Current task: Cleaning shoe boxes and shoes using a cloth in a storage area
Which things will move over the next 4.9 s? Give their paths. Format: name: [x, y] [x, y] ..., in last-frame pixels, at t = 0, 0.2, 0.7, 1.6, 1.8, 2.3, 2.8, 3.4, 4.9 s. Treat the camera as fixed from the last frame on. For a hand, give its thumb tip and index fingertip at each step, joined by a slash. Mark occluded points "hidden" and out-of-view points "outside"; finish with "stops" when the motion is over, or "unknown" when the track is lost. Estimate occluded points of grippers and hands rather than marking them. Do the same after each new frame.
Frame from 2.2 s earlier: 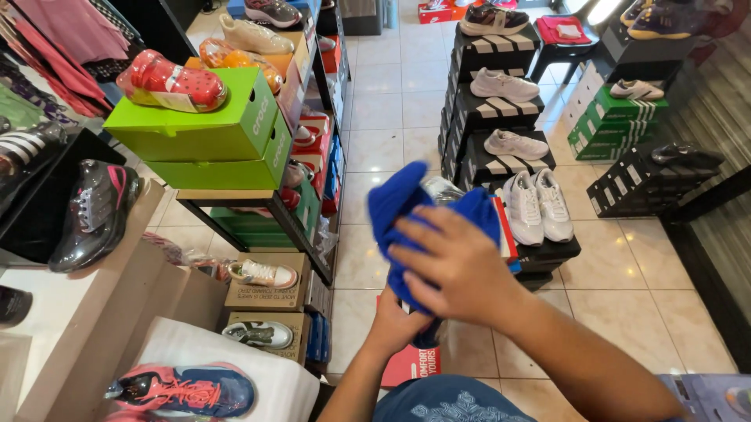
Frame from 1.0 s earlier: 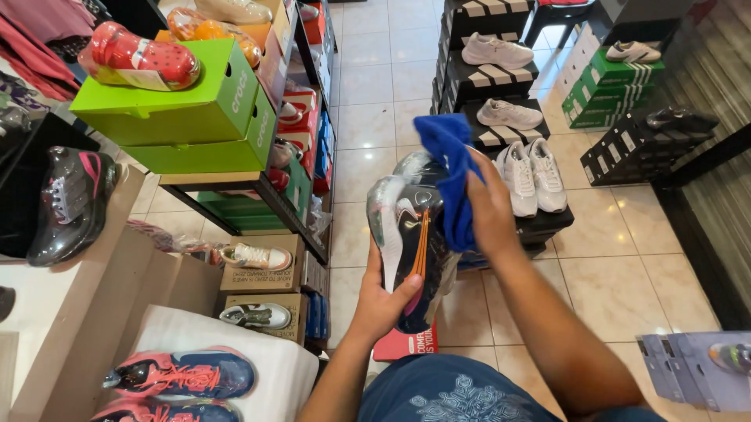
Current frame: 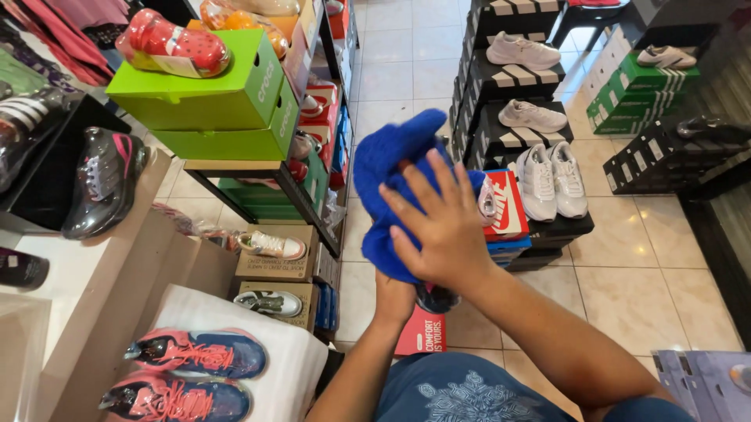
blue cloth: [399, 182] [395, 249] [422, 236] [445, 233] [421, 251] [418, 180] [435, 232] [423, 198] [386, 276]
plastic-wrapped pair of black sneakers with orange-pink stripe: [432, 287] [388, 196] [381, 201] [373, 221] [389, 199] [416, 250] [377, 224] [407, 257] [394, 261]
left hand: [389, 260]/[365, 226] [383, 262]/[354, 228] [354, 243]/[352, 210] [342, 244]/[343, 213] [365, 251]/[363, 222] [388, 261]/[373, 229] [351, 243]/[342, 214] [388, 254]/[384, 224] [361, 250]/[389, 240]
right hand: [389, 225]/[377, 187] [397, 298]/[384, 266] [404, 286]/[391, 252] [429, 274]/[438, 223] [402, 307]/[401, 268] [415, 174]/[411, 148] [422, 275]/[425, 233] [400, 253]/[397, 204] [395, 344]/[372, 303]

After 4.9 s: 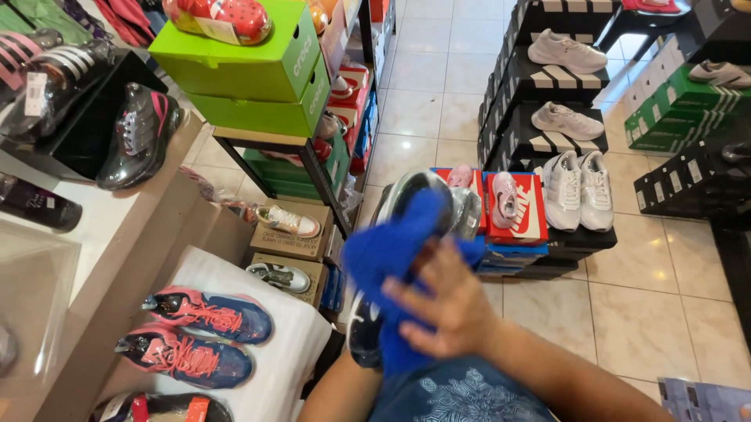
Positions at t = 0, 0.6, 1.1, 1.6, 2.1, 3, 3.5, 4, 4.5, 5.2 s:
blue cloth: [397, 264] [399, 293] [377, 305] [377, 308] [376, 324] [464, 272] [534, 272] [544, 246] [547, 257] [441, 269]
plastic-wrapped pair of black sneakers with orange-pink stripe: [405, 252] [391, 252] [384, 249] [379, 256] [378, 264] [412, 261] [462, 252] [468, 261] [464, 248] [418, 216]
left hand: [373, 237]/[402, 231] [363, 234]/[386, 229] [370, 228]/[392, 223] [373, 230]/[395, 224] [378, 224]/[400, 218] [392, 229]/[421, 218] [404, 244]/[426, 240] [409, 253]/[406, 226] [390, 256]/[411, 237] [415, 264]/[383, 217]
right hand: [398, 331]/[379, 288] [436, 342]/[412, 323] [419, 346]/[393, 324] [409, 348]/[383, 327] [410, 371]/[386, 351] [463, 281]/[468, 244] [517, 271]/[511, 240] [506, 266]/[510, 224] [532, 237]/[522, 205] [420, 321]/[420, 286]

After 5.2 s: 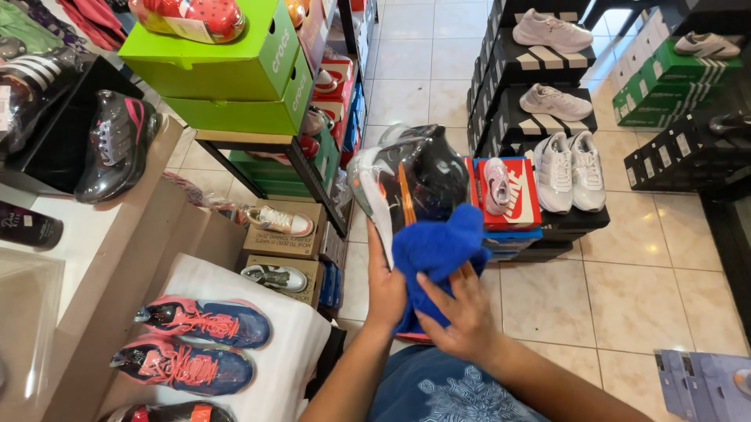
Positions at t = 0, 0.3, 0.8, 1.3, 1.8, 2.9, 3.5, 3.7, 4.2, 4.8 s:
blue cloth: [437, 258] [475, 245] [520, 264] [465, 302] [437, 278] outside outside outside outside [265, 386]
plastic-wrapped pair of black sneakers with orange-pink stripe: [411, 205] [413, 223] [441, 230] [427, 278] [397, 306] outside outside outside outside outside
left hand: [410, 254]/[374, 208] [400, 261]/[374, 219] [389, 233]/[398, 206] [460, 242]/[437, 208] [371, 314]/[360, 285] outside outside outside outside outside
right hand: [418, 311]/[417, 277] [483, 247]/[481, 218] [522, 246]/[497, 227] [485, 346]/[478, 333] [431, 322]/[419, 267] outside outside outside outside [257, 385]/[252, 365]

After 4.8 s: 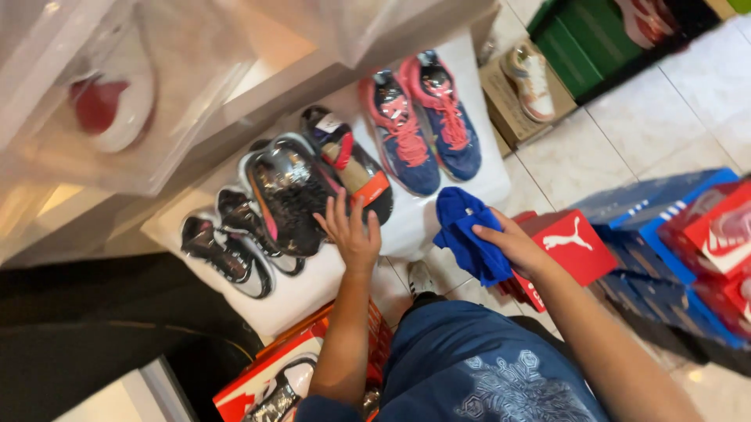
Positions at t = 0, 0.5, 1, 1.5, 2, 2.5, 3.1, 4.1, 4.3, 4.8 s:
blue cloth: [472, 234] [577, 286] [638, 317] [585, 255] [560, 254] [545, 236] [572, 222] [542, 229] [525, 236] [509, 251]
red Puma shoebox: [566, 252] [566, 252] [566, 252] [566, 252] [566, 252] [566, 252] [566, 252] [566, 252] [566, 252] [585, 237]
left hand: [373, 211]/[363, 196] [526, 274]/[535, 270] [535, 287]/[531, 280] [518, 252]/[489, 252] [516, 256]/[508, 245] [529, 250]/[524, 233] [579, 211]/[566, 210] [537, 224]/[542, 223] [521, 235]/[526, 231] [508, 242]/[506, 240]
right hand: [473, 229]/[470, 206] [580, 277]/[584, 267] [635, 315]/[649, 313] [562, 264]/[584, 249] [540, 260]/[551, 241] [546, 247]/[545, 234] [562, 267]/[601, 260] stops

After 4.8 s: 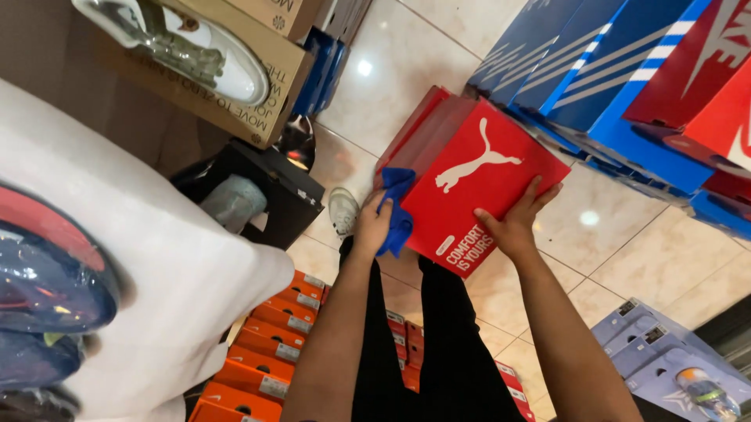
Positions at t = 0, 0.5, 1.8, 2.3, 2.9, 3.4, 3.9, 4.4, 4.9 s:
blue cloth: [397, 211] [426, 265] [424, 215] [470, 221] [525, 198] [540, 191] [538, 197] [544, 203] [487, 162]
red Puma shoebox: [481, 188] [478, 187] [488, 185] [482, 196] [466, 193] [468, 200] [453, 222] [455, 224] [453, 230]
left hand: [389, 200]/[390, 191] [420, 246]/[420, 239] [412, 181]/[403, 165] [447, 173]/[431, 157] [454, 172]/[437, 149] [457, 177]/[441, 154] [429, 202]/[417, 180] stops
right hand: [473, 209]/[538, 174] [476, 210]/[542, 173] [428, 244]/[435, 212] [428, 236]/[446, 204] [522, 187]/[530, 181] [550, 165]/[562, 160] [522, 164]/[514, 180] [535, 174]/[533, 188] [473, 149]/[485, 143]

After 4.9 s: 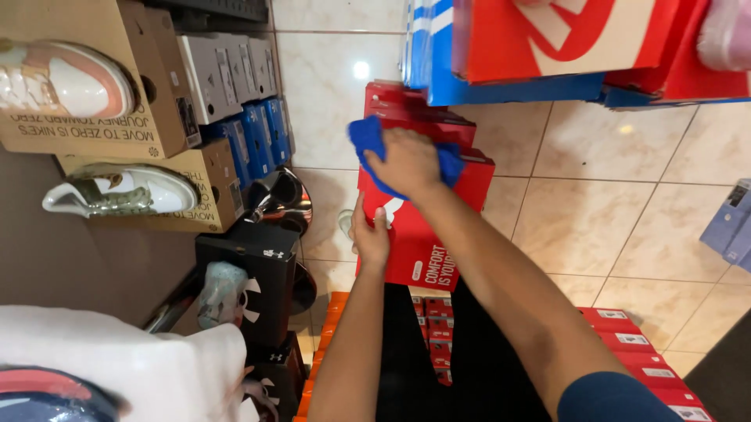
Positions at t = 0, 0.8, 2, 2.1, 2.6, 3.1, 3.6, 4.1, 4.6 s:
blue cloth: [397, 155] [485, 271] [314, 189] [313, 225] [311, 226] [325, 252] [307, 200] [317, 253] [525, 290]
red Puma shoebox: [422, 220] [439, 219] [340, 228] [342, 227] [338, 223] [336, 223] [337, 220] [346, 215] [411, 227]
left hand: [380, 208]/[364, 194] [381, 208]/[363, 194] [241, 234]/[230, 207] [240, 231]/[230, 205] [238, 229]/[229, 202] [236, 227]/[228, 199] [237, 226]/[226, 197] [242, 226]/[230, 197] [334, 236]/[346, 203]
right hand: [371, 153]/[389, 137] [489, 249]/[483, 255] [299, 211]/[314, 168] [297, 248]/[294, 199] [294, 254]/[296, 213] [313, 279]/[309, 238] [285, 221]/[305, 183] [302, 277]/[297, 245] [529, 282]/[517, 270]

